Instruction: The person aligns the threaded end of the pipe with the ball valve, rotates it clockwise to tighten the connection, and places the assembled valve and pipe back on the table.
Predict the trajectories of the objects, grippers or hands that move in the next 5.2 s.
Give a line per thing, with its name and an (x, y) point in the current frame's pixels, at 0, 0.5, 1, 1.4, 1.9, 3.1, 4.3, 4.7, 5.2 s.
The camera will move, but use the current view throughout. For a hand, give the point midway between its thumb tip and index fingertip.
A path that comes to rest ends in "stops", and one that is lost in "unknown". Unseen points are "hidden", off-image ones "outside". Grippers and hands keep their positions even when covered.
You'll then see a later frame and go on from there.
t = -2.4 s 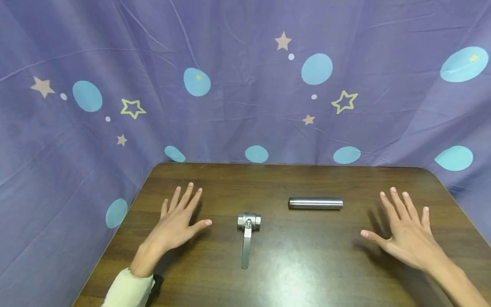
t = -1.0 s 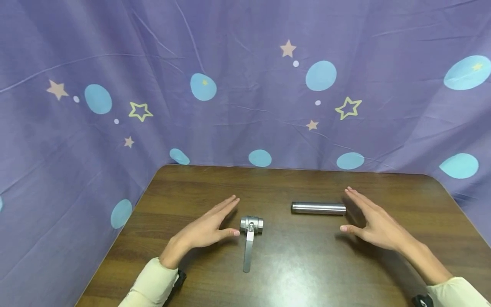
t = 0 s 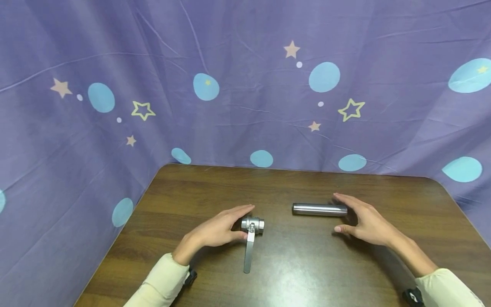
steel ball valve with lever handle: (252, 229) (252, 229) (252, 229) (252, 229) (252, 229) (252, 224) (256, 204) (257, 198) (260, 196)
threaded steel pipe: (320, 210) (320, 210) (320, 210) (320, 210) (320, 210) (324, 209) (327, 204) (328, 203) (324, 200)
left hand: (245, 220) (246, 221) (246, 222) (246, 222) (246, 223) (246, 219) (250, 199) (251, 194) (254, 191)
right hand: (328, 211) (327, 213) (326, 211) (325, 211) (325, 210) (327, 209) (335, 203) (337, 202) (333, 198)

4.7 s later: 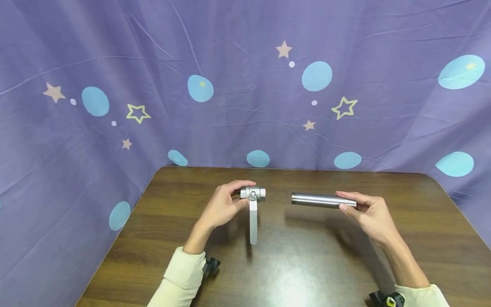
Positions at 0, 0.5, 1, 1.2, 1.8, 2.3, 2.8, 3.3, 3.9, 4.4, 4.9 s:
steel ball valve with lever handle: (253, 198) (256, 196) (260, 194) (261, 193) (263, 192) stops
threaded steel pipe: (324, 200) (320, 198) (317, 194) (316, 193) (311, 191) (309, 190) stops
left hand: (247, 194) (250, 191) (254, 190) (255, 189) (257, 187) (258, 187) (259, 185) (257, 186) stops
right hand: (332, 199) (329, 196) (326, 193) (325, 192) (320, 190) (318, 189) (317, 188) (315, 190) (316, 188) (314, 185) (313, 190)

